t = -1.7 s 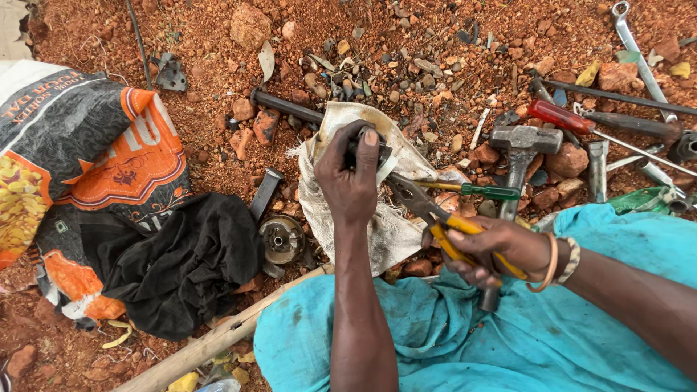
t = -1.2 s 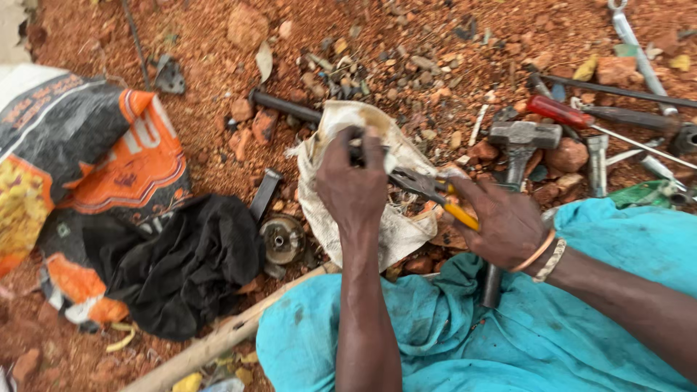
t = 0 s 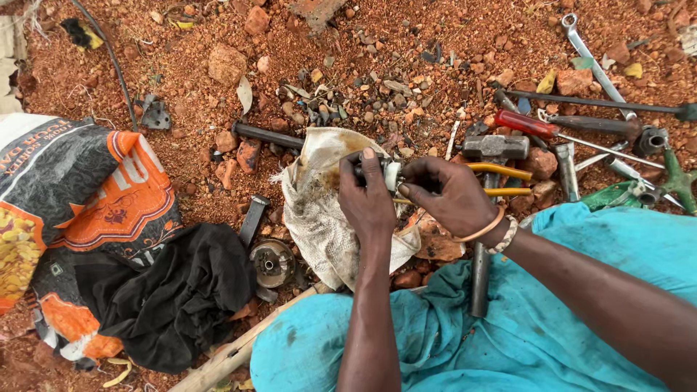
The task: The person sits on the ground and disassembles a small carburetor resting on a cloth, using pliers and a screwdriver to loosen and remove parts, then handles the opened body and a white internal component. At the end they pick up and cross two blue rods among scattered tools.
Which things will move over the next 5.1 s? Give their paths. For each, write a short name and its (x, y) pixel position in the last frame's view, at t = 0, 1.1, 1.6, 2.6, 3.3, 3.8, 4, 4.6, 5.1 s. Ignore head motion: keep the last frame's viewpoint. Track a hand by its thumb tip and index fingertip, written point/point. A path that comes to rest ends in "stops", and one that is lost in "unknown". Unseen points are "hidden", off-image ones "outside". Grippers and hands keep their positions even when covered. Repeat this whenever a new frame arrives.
metal carburetor body: (368, 172) (370, 171) (371, 171) (348, 168) (325, 173) (364, 175) (376, 175) (372, 173) (333, 172)
white plastic float: (391, 175) (391, 175) (390, 175) (362, 172) (332, 174) (370, 178) (384, 176) (381, 175) (340, 170)
green-handled screwdriver with yellowish shaft: (405, 201) (405, 201) (405, 201) (405, 201) (405, 201) (405, 201) (405, 201) (405, 201) (424, 204)
left hand: (368, 154)/(372, 160) (369, 154)/(372, 161) (368, 154)/(371, 161) (331, 155)/(332, 156) (307, 152)/(319, 148) (346, 156)/(366, 155) (354, 151)/(371, 150) (349, 154)/(346, 153) (306, 159)/(308, 156)
right hand: (402, 188)/(402, 177) (405, 186)/(404, 179) (403, 188)/(399, 179) (417, 169)/(410, 166) outside (458, 185)/(457, 168) (411, 183)/(409, 169) (416, 161)/(416, 134) (430, 208)/(433, 192)

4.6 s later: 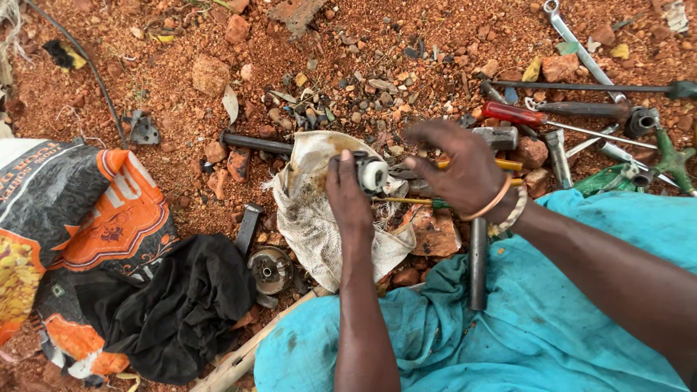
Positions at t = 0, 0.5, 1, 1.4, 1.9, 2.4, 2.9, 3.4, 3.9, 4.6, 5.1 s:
metal carburetor body: (366, 174) (327, 176) (329, 177) (310, 184) (330, 179) (334, 179) (333, 179) (335, 180) (336, 177) (344, 179) (346, 175)
white plastic float: (375, 175) (334, 173) (333, 174) (316, 181) (339, 179) (343, 180) (342, 181) (344, 182) (349, 182) (358, 184) (362, 179)
green-handled screwdriver with yellowish shaft: (430, 203) (419, 202) (494, 148) (506, 239) (454, 219) (452, 218) (452, 218) (455, 219) (455, 221) (449, 223) (462, 224)
left hand: (341, 157)/(339, 156) (298, 164)/(302, 161) (297, 157)/(311, 159) (278, 176)/(282, 167) (308, 173)/(317, 167) (310, 170)/(322, 168) (311, 167)/(323, 167) (309, 167)/(324, 165) (322, 162)/(332, 158) (335, 160)/(349, 167) (337, 158)/(348, 162)
right hand: (407, 161)/(405, 134) (425, 205)/(427, 188) (490, 167)/(495, 131) (515, 245)/(509, 223) (465, 232)/(461, 206) (464, 233)/(461, 206) (465, 233)/(461, 205) (465, 233)/(461, 207) (474, 227)/(461, 214) (478, 239)/(462, 209) (466, 224)/(467, 205)

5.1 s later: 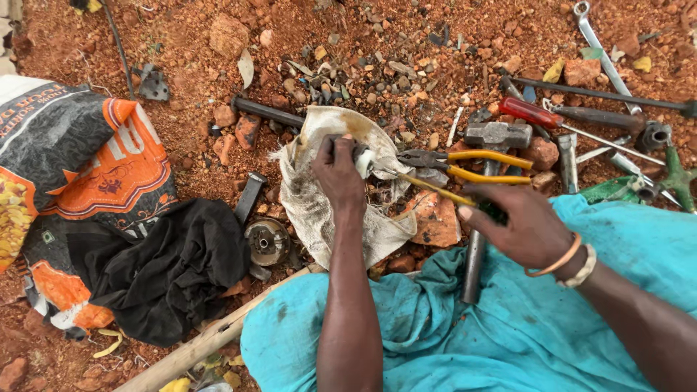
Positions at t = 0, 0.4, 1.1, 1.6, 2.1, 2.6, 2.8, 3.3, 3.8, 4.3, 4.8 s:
metal carburetor body: (351, 156) (370, 154) (364, 151) (367, 154) (385, 161) (383, 157) (375, 160) (341, 162) (359, 164) (381, 158) (378, 164)
white plastic float: (366, 162) (387, 167) (386, 162) (385, 163) (400, 167) (400, 164) (390, 164) (348, 163) (367, 164) (386, 162) (381, 159)
green-handled screwdriver with yellowish shaft: (468, 203) (455, 215) (451, 202) (484, 193) stops
left hand: (343, 138)/(354, 143) (370, 139)/(377, 151) (372, 135)/(378, 145) (367, 135)/(377, 143) (383, 141)/(388, 147) (384, 133)/(376, 138) (372, 136)/(375, 141) (330, 139)/(336, 136) (366, 159)/(350, 124) (364, 131)/(376, 135) (356, 135)/(378, 142)
right hand: (465, 216)/(468, 198) (448, 229)/(459, 214) (418, 201)/(417, 191) (415, 191)/(418, 185) (408, 173)/(411, 163) (408, 174)/(409, 162) (411, 172)/(414, 161) (692, 168)/outside (661, 155)/(674, 123) (395, 180)/(388, 144) (403, 178)/(407, 161)

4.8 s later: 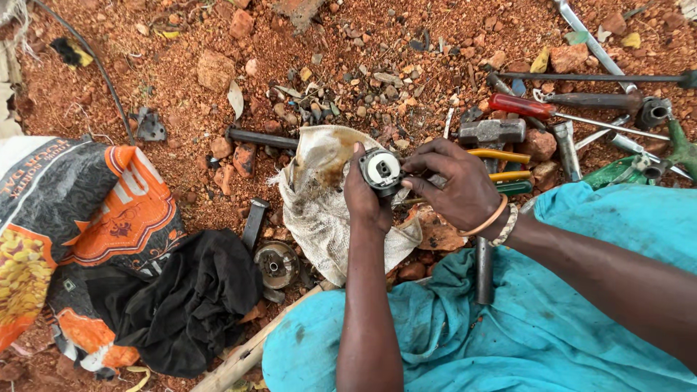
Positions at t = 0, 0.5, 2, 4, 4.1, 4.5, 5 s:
metal carburetor body: (380, 174) (379, 172) (332, 168) hidden hidden (356, 205) (398, 200)
white plastic float: (382, 169) (386, 167) (346, 160) hidden hidden (336, 176) (401, 187)
yellow-handled pliers: (479, 163) (479, 163) (403, 219) outside outside (561, 266) (500, 324)
left hand: (354, 148)/(377, 151) (350, 149)/(372, 151) (312, 162)/(313, 152) unknown
right hand: (406, 187)/(408, 169) (399, 195)/(398, 176) (413, 232)/(403, 216) outside outside (482, 212)/(476, 189) (418, 237)/(423, 191)

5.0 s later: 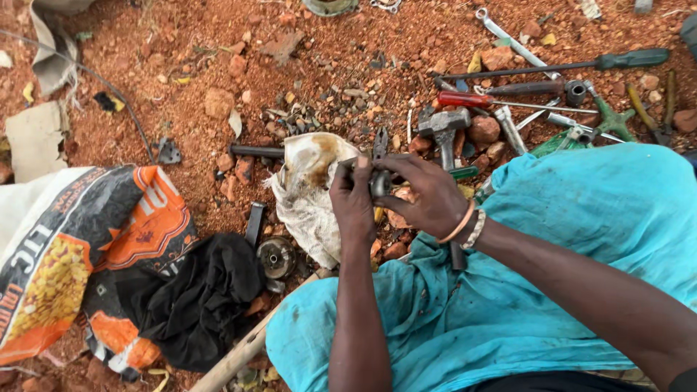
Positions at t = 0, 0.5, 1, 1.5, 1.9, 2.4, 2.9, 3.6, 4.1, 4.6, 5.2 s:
metal carburetor body: (367, 180) (354, 185) (383, 164) (395, 153) (393, 149) (397, 153) (398, 158) (463, 197) hidden hidden hidden
white plastic float: (381, 183) (416, 202) outside stops
stained white cloth: (316, 198) (316, 198) (316, 198) (316, 198) (316, 198) (316, 198) (316, 198) (316, 198) (316, 198) (318, 193) (308, 179)
left hand: (360, 163)/(367, 162) (322, 167)/(343, 160) (332, 169)/(365, 144) (381, 171)/(363, 137) (385, 174)/(374, 147) (398, 184)/(378, 145) (394, 185)/(368, 134) (318, 162)/(300, 145) (334, 124)/(313, 112) (342, 217)/(301, 192) (288, 195)/(267, 190)
right hand: (380, 202)/(377, 161) (419, 204)/(413, 172) (394, 192)/(387, 141) (407, 169)/(398, 130) (407, 162)/(391, 133) (412, 172)/(398, 132) (415, 177)/(401, 140) (465, 215)/(458, 212) (626, 136)/(613, 114) (410, 241)/(380, 215) (434, 197)/(429, 174)

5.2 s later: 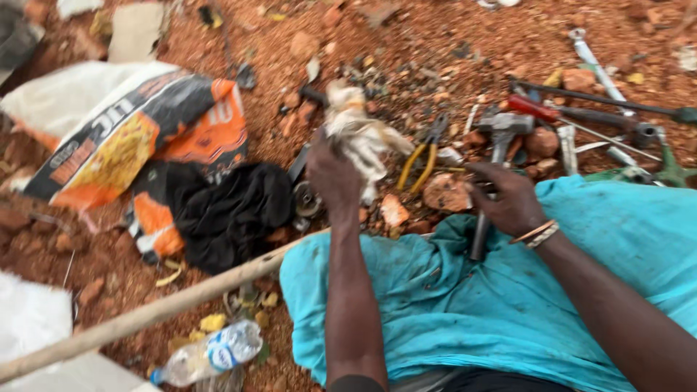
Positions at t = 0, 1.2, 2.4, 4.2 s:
stained white cloth: (359, 136) (165, 156) (165, 156) hidden
black rag: (229, 212) (190, 218) (476, 109) (422, 110)
left hand: (338, 144)/(321, 133) (159, 209)/(144, 197) (481, 164)/(456, 130) (440, 106)/(418, 110)
right hand: (469, 189)/(471, 166) (458, 183)/(455, 159) (502, 106)/(475, 96) outside

